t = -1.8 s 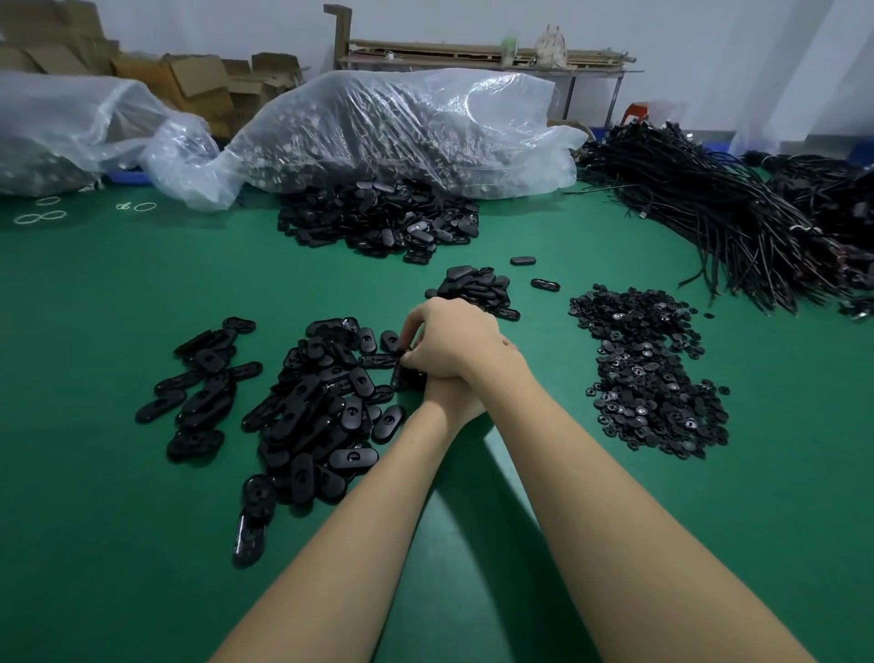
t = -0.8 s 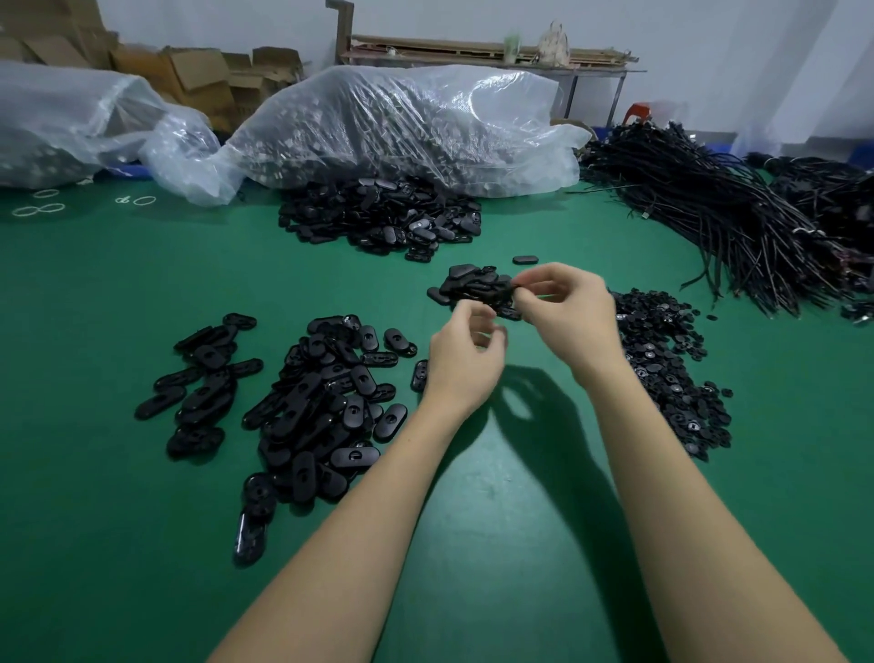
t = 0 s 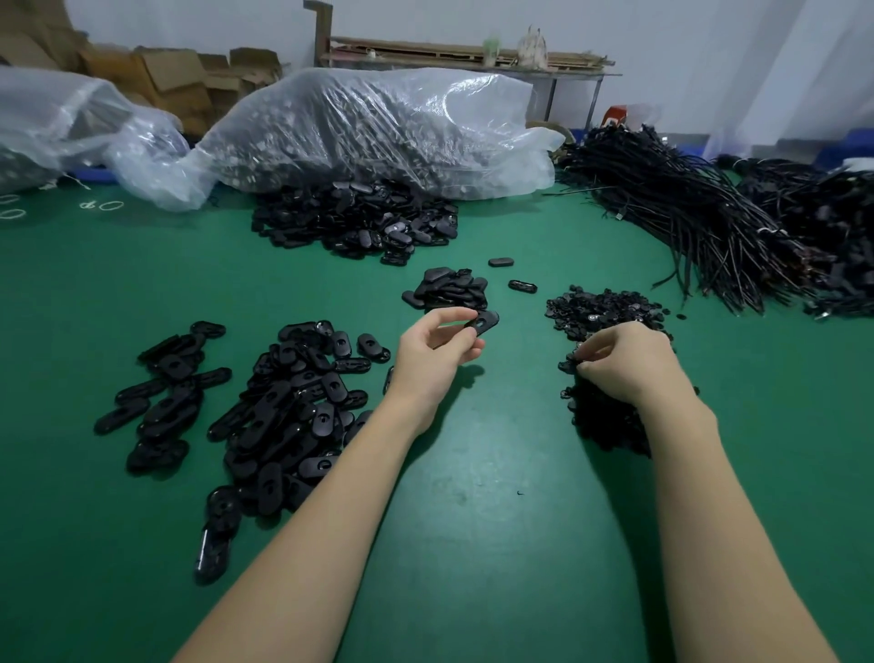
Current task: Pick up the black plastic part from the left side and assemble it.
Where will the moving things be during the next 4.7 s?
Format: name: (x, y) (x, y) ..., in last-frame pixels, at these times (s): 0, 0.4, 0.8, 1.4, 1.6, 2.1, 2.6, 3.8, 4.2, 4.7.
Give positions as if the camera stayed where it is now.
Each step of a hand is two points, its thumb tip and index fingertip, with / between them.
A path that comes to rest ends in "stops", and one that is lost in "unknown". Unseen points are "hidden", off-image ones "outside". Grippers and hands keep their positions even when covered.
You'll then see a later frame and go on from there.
black oval plastic part: (482, 323) (481, 325) (476, 318) (478, 331) (482, 332) (485, 324) (487, 324) (482, 340) stops
left hand: (470, 334)/(475, 320) (470, 341)/(473, 325) (467, 328)/(471, 314) (476, 331)/(477, 308) (473, 329)/(480, 311) (477, 335)/(475, 311) (487, 341)/(484, 316) (482, 345)/(483, 337) stops
right hand: (587, 365)/(572, 357) (588, 349)/(576, 340) (562, 343)/(560, 330) (496, 346)/(495, 334) (500, 341)/(494, 334) (505, 325)/(508, 326) (495, 332)/(499, 332) (491, 342)/(496, 340) (493, 343)/(503, 342) (492, 348)/(503, 347)

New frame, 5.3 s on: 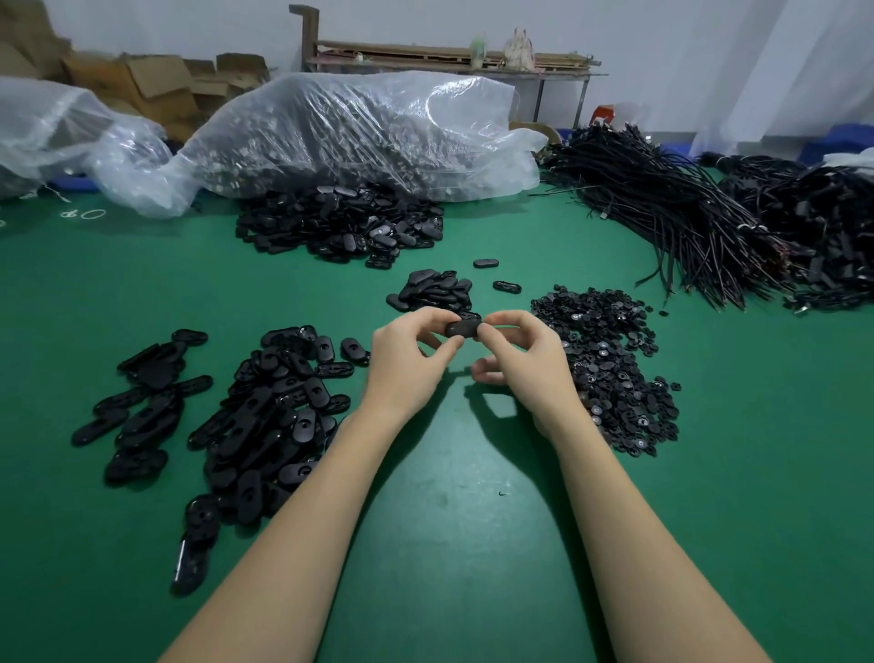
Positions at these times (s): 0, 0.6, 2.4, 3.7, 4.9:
black oval plastic part: (464, 325) (427, 279) hidden hidden hidden
left hand: (460, 336)/(461, 322) (447, 278)/(416, 266) (471, 352)/(463, 340) (463, 350)/(452, 330) (470, 353)/(464, 328)
right hand: (482, 328)/(486, 325) (465, 335)/(462, 339) (452, 307)/(457, 301) (519, 338)/(501, 336) (472, 339)/(474, 340)

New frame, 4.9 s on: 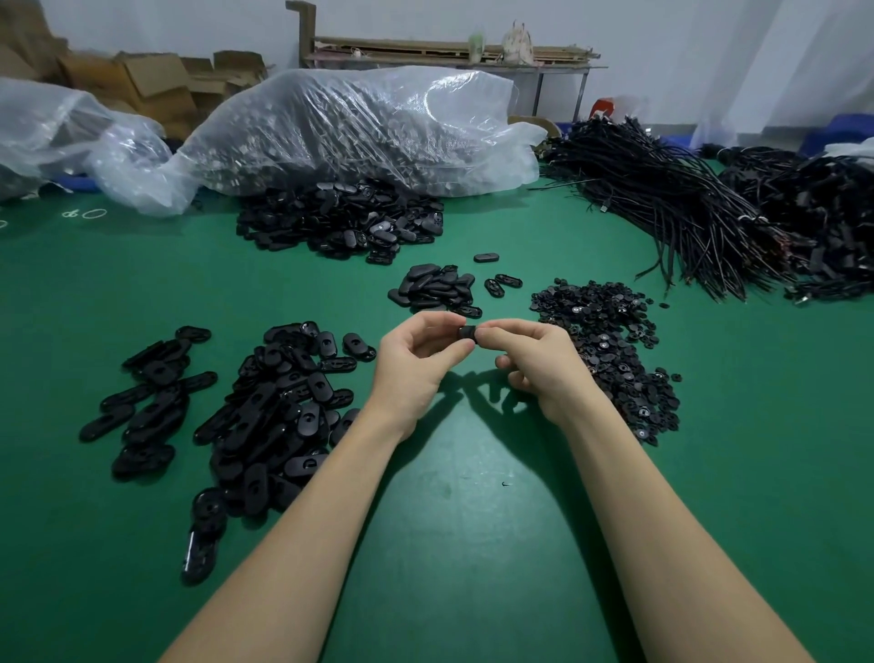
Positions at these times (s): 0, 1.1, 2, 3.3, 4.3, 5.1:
black oval plastic part: (466, 332) (465, 336) (469, 345) (439, 274) hidden hidden
left hand: (472, 346)/(465, 322) (472, 347)/(471, 323) (472, 355)/(467, 341) (441, 278)/(433, 269) (416, 342)/(404, 308) (371, 333)/(378, 311)
right hand: (473, 333)/(475, 334) (472, 338)/(476, 337) (477, 350)/(485, 344) (466, 326)/(464, 327) (463, 340)/(458, 345) (462, 343)/(458, 350)

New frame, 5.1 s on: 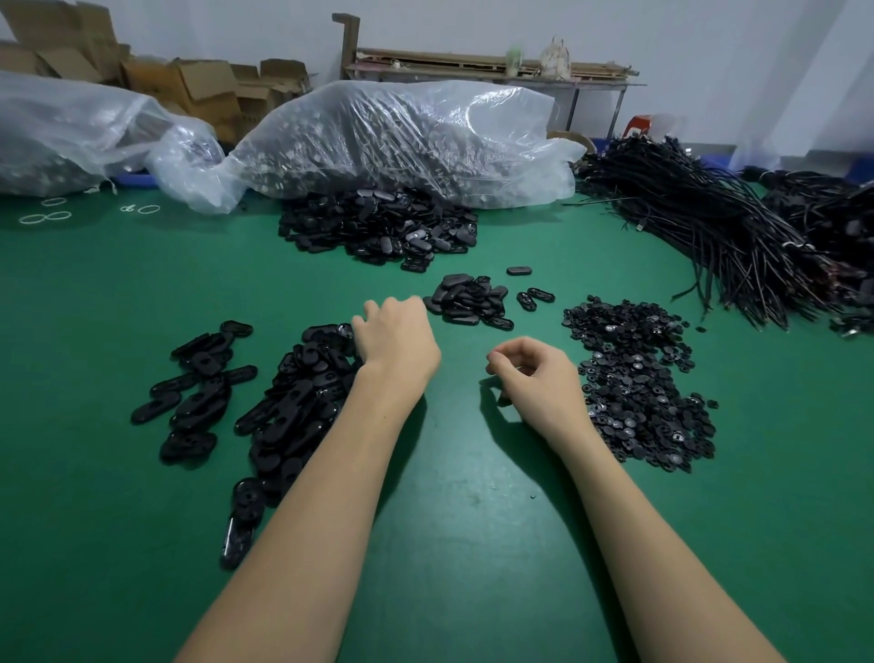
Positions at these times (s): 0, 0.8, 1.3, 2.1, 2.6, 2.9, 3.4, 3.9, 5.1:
black oval plastic part: hidden (518, 347) (517, 343) (482, 319) (461, 331) (472, 345) (474, 348) (474, 349) (471, 356)
left hand: (405, 339)/(413, 318) (510, 336)/(510, 324) (499, 339)/(510, 324) (481, 335)/(476, 328) (460, 347)/(456, 319) (461, 347)/(468, 336) (462, 345)/(470, 336) (466, 343)/(471, 336) (472, 363)/(470, 354)
right hand: (495, 354)/(490, 361) (595, 359)/(583, 353) (584, 356)/(578, 353) (495, 322)/(491, 317) (491, 341)/(484, 330) (487, 342)/(493, 330) (484, 346)/(507, 339) (483, 349)/(507, 346) (479, 362)/(485, 359)

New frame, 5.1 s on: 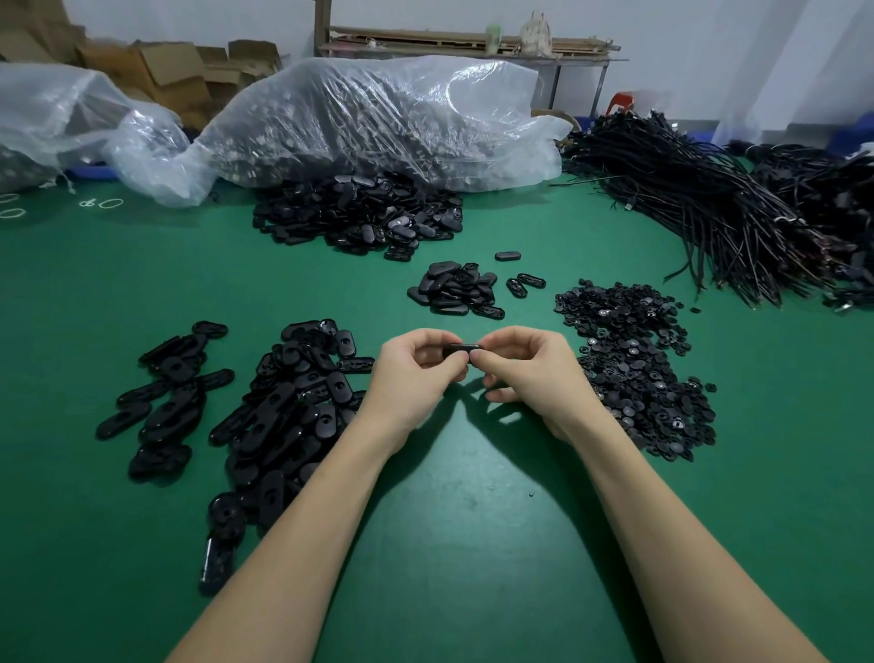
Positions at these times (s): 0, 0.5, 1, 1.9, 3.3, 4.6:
black oval plastic part: (462, 350) (465, 349) (455, 266) hidden hidden hidden
left hand: (463, 356)/(461, 347) (466, 353)/(464, 342) (466, 263)/(452, 261) (415, 315)/(400, 307) (365, 343)/(363, 332) (496, 338)/(497, 327)
right hand: (471, 355)/(477, 352) (475, 358)/(485, 357) (494, 327)/(491, 329) (463, 357)/(460, 363) (465, 357)/(460, 363) (596, 357)/(584, 352)

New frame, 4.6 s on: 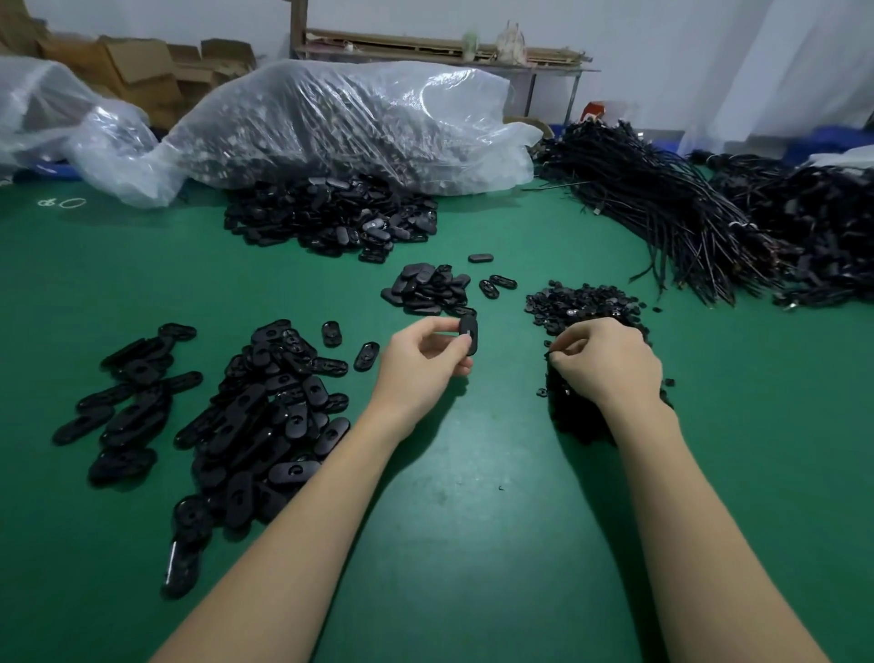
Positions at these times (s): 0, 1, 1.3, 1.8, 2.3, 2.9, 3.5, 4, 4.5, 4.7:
right hand: (563, 354)/(552, 350) (478, 330)/(479, 326) (480, 328)/(481, 326) (472, 336)/(479, 335) (467, 340)/(475, 336) (470, 342)/(477, 339) (471, 349)/(480, 350) stops

